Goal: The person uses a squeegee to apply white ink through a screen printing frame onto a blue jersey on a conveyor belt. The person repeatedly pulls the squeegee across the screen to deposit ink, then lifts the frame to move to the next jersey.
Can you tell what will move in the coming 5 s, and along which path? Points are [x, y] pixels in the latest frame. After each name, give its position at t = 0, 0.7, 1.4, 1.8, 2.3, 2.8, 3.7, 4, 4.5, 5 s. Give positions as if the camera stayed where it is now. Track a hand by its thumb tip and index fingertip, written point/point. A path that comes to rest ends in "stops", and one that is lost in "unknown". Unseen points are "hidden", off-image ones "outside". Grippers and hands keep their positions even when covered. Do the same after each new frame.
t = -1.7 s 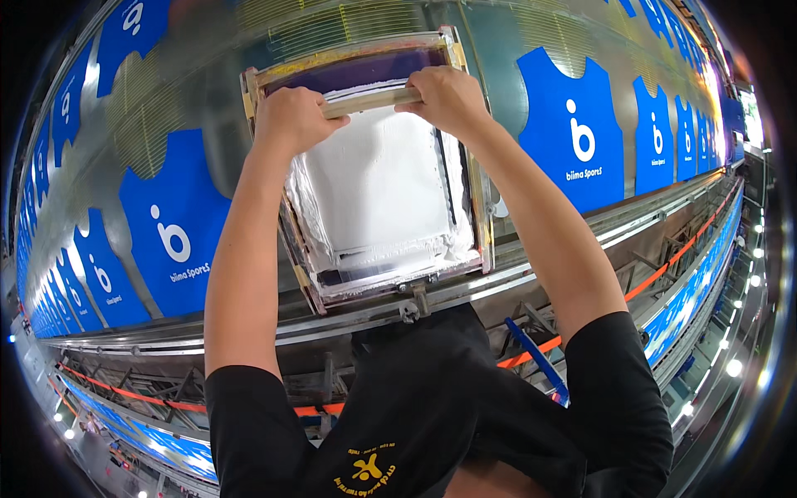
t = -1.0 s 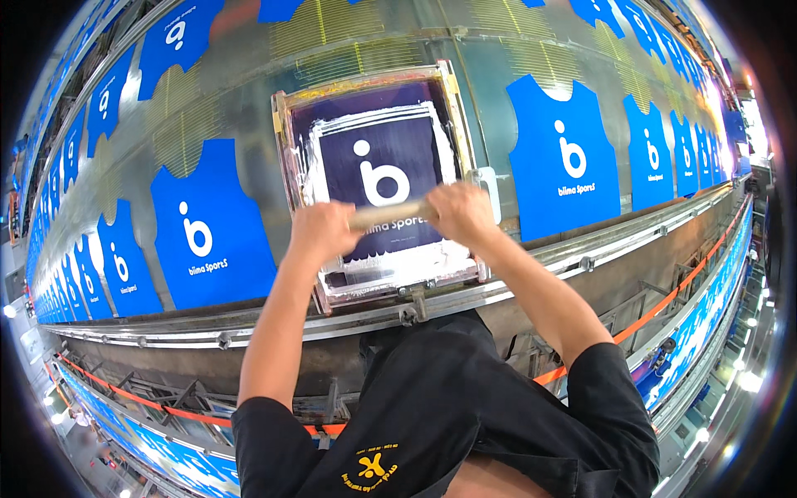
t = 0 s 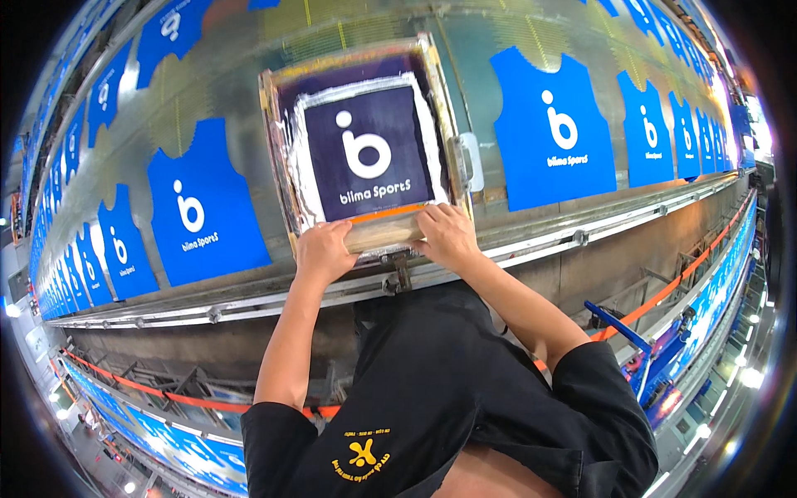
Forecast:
wooden squeegee with orange blade: [385, 230] [372, 131] [383, 230] [322, 243] [211, 274] [189, 160] [215, 261] [205, 255] [189, 158] [216, 270]
wooden screen printing frame: [370, 154] [373, 156] [365, 149] [300, 165] [199, 207] [209, 210] [198, 211] stops
left hand: [359, 247]/[350, 225] [344, 147]/[355, 133] [371, 247]/[380, 224] [309, 267]/[312, 236] [202, 288]/[203, 268] [177, 177]/[183, 163] [198, 274]/[197, 256] [191, 267]/[188, 250] [176, 175]/[175, 167] [201, 282]/[198, 263]
right hand: [411, 235]/[422, 220] [463, 135]/[468, 138] [465, 129]/[470, 127] [398, 128]/[404, 125] [259, 188]/[270, 181] [260, 192]/[275, 186] [238, 260]/[235, 253] [223, 254]/[223, 244] [201, 159]/[211, 147] [236, 274]/[235, 264]

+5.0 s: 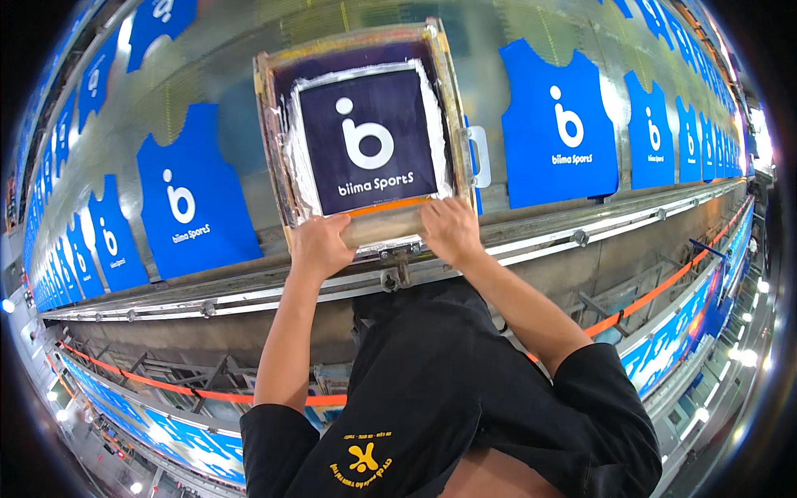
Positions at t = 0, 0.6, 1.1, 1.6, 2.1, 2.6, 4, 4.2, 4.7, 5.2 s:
wooden squeegee with orange blade: [385, 223] [384, 181] [374, 87] [384, 231] [237, 257] [186, 205] [200, 265] [183, 207] [181, 155] [201, 262]
wooden screen printing frame: [369, 146] [369, 142] [373, 145] [366, 145] [217, 183] [201, 196] [185, 203] stops
left hand: [354, 241]/[347, 215] [353, 196]/[368, 182] [349, 105]/[356, 87] [370, 253]/[380, 226] [229, 274]/[230, 251] [173, 224]/[179, 206] [188, 275]/[182, 264] [173, 225]/[170, 211] [169, 175]/[166, 166] [191, 277]/[184, 265]
right hand: [417, 229]/[425, 215] [469, 131]/[483, 127] [479, 129]/[480, 131] [482, 113]/[485, 112] [298, 155]/[309, 149] [257, 179]/[271, 170] [220, 266]/[220, 260] [196, 209]/[203, 199] [197, 158]/[206, 144] [217, 273]/[221, 258]

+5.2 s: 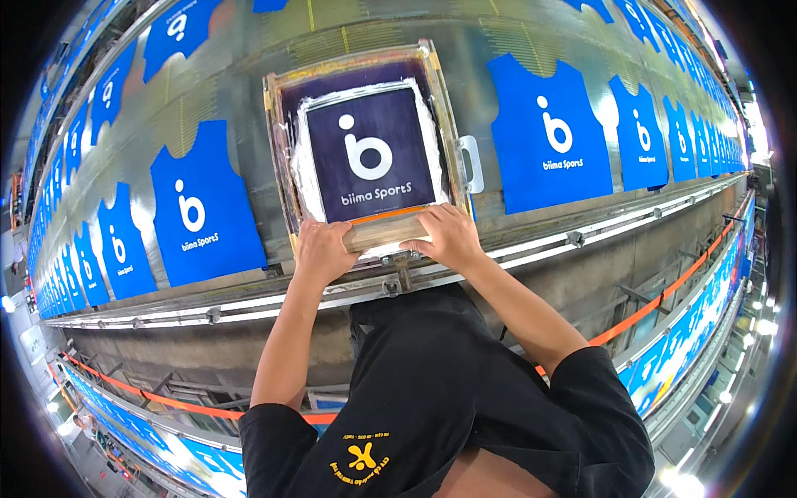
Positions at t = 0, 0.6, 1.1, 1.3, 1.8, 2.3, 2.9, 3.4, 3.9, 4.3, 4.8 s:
wooden squeegee with orange blade: [385, 229] [380, 152] [371, 112] [380, 194] [317, 247] [214, 272] [192, 159] [190, 161] [210, 261] [193, 213] [195, 173]
wooden screen printing frame: [370, 157] [371, 164] [376, 162] [377, 153] [296, 168] [207, 206] [215, 210] [197, 212] stops
left hand: [362, 250]/[348, 234] [350, 168]/[360, 156] [354, 130]/[358, 116] [365, 215]/[373, 192] [304, 268]/[307, 237] [198, 290]/[203, 269] [178, 179]/[184, 164] [178, 177]/[174, 173] [197, 271]/[194, 253] [182, 229]/[179, 220] [182, 192]/[180, 183]
right hand: [411, 241]/[422, 221] [475, 143]/[481, 144] [471, 132]/[476, 136] [470, 125]/[473, 128] [396, 130]/[404, 128] [251, 190]/[261, 185] [264, 194]/[277, 188] [202, 165]/[214, 150] [233, 264]/[228, 254] [207, 214]/[214, 205] [208, 177]/[217, 164]

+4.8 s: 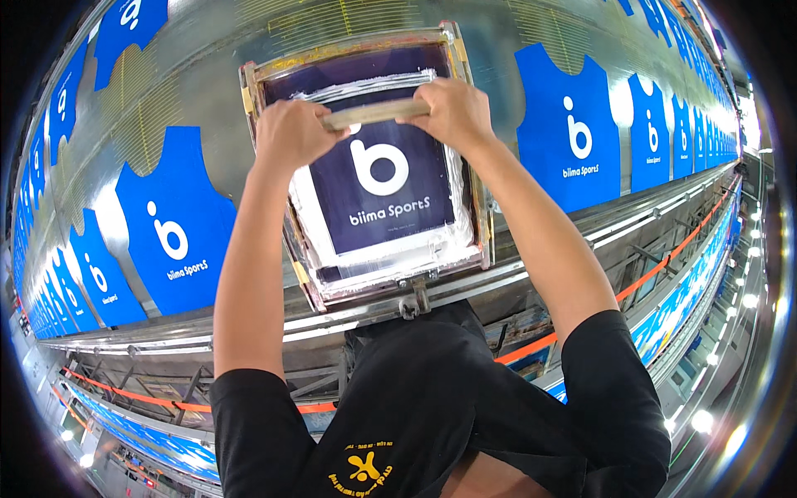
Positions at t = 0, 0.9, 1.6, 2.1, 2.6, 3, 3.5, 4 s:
wooden squeegee with orange blade: [376, 112] [406, 225] [387, 118] [390, 255] [236, 283] [223, 284] stops
wooden screen printing frame: [372, 171] [378, 165] [380, 165] [369, 177] [200, 213] [192, 219] stops
left hand: [346, 137]/[329, 124] [373, 238]/[382, 227] [358, 142]/[365, 123] [376, 274]/[382, 251] [232, 296]/[233, 287] [217, 293]/[219, 287] [199, 293]/[204, 280] [203, 295]/[206, 280]
right hand: [403, 120]/[423, 106] [499, 153]/[501, 151] [495, 137]/[494, 141] [499, 127]/[496, 119] [302, 170]/[311, 162] [280, 175]/[292, 165] [267, 179]/[281, 161] [265, 182]/[281, 159]

